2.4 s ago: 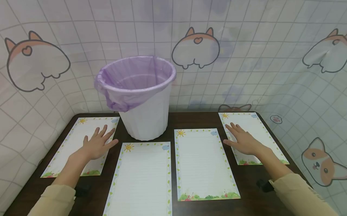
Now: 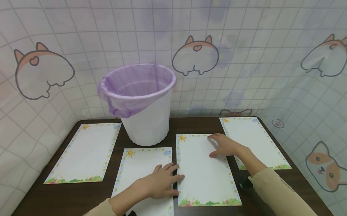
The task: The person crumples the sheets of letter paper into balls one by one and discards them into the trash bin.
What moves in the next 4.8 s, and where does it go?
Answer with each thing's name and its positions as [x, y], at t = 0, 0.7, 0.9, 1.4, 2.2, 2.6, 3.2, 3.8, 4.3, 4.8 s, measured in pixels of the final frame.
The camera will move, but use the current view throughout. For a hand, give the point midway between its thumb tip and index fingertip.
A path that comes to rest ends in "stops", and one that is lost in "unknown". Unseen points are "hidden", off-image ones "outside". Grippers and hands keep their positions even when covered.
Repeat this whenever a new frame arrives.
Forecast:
letter paper sheet with floral border: [205, 167] [205, 167] [205, 167] [207, 167] [210, 168] [216, 171] [219, 173] [219, 163] [209, 154] [205, 158]
right hand: [207, 144] [208, 143] [208, 143] [209, 139] [218, 135] [226, 139] [235, 150] [241, 144] [234, 143] [231, 144]

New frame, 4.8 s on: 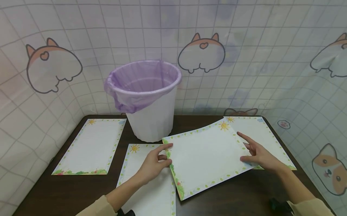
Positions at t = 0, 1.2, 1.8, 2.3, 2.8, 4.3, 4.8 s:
letter paper sheet with floral border: [208, 156] [196, 162] [197, 160] [196, 158] [196, 153] [190, 151] [188, 151]
left hand: [172, 151] [172, 148] [175, 145] [174, 139] [176, 134] [181, 139] [180, 139]
right hand: [235, 143] [210, 138] [201, 144] [199, 145] [199, 139] [194, 130] [194, 142]

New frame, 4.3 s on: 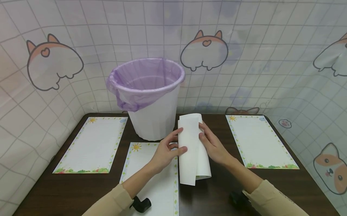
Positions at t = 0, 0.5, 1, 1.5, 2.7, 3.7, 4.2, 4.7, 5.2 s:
letter paper sheet with floral border: [194, 149] [191, 150] [189, 152] [186, 153] [189, 149] [195, 143] [194, 139] [191, 136] [189, 135]
left hand: [184, 137] [182, 138] [182, 138] [183, 139] [186, 139] [188, 142] [186, 145] [188, 140] [188, 144]
right hand: [196, 128] [197, 141] [197, 147] [193, 150] [193, 145] [200, 136] [199, 135] [196, 135] [194, 134]

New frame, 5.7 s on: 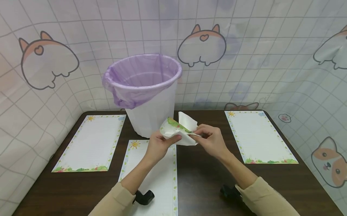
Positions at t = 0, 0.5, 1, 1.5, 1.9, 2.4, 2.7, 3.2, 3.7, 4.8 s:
letter paper sheet with floral border: [179, 130] [178, 130] [176, 132] [176, 133] [177, 133] [181, 140] [182, 141] [181, 142] [183, 141] [184, 136]
left hand: [181, 133] [176, 127] [176, 128] [176, 130] [173, 125] [180, 131] [176, 131] [174, 132] [175, 133] [177, 134]
right hand: [190, 136] [187, 143] [187, 145] [187, 145] [186, 139] [186, 142] [186, 142] [188, 148] [191, 140] [190, 136]

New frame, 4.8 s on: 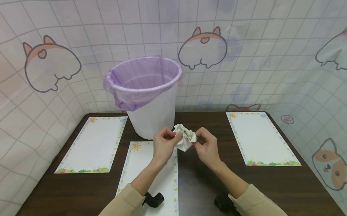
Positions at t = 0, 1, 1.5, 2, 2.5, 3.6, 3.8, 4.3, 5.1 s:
left hand: [178, 136] [177, 134] [180, 131] [182, 126] [181, 128] [179, 133] [180, 132] [180, 128] [180, 134]
right hand: [191, 138] [184, 135] [188, 133] [188, 134] [187, 131] [187, 131] [188, 130] [190, 133] [187, 137]

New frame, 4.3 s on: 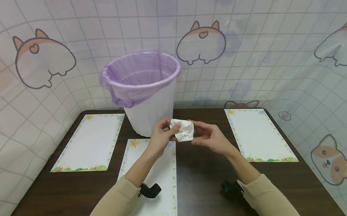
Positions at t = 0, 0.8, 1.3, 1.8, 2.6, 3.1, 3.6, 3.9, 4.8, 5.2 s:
letter paper sheet with floral border: [183, 130] [184, 134] [184, 132] [186, 127] [188, 126] [187, 128] [188, 131] [187, 136] [186, 139] [188, 139]
left hand: [179, 126] [178, 132] [181, 130] [184, 129] [184, 126] [184, 128] [179, 130] [179, 138] [185, 131] [185, 133]

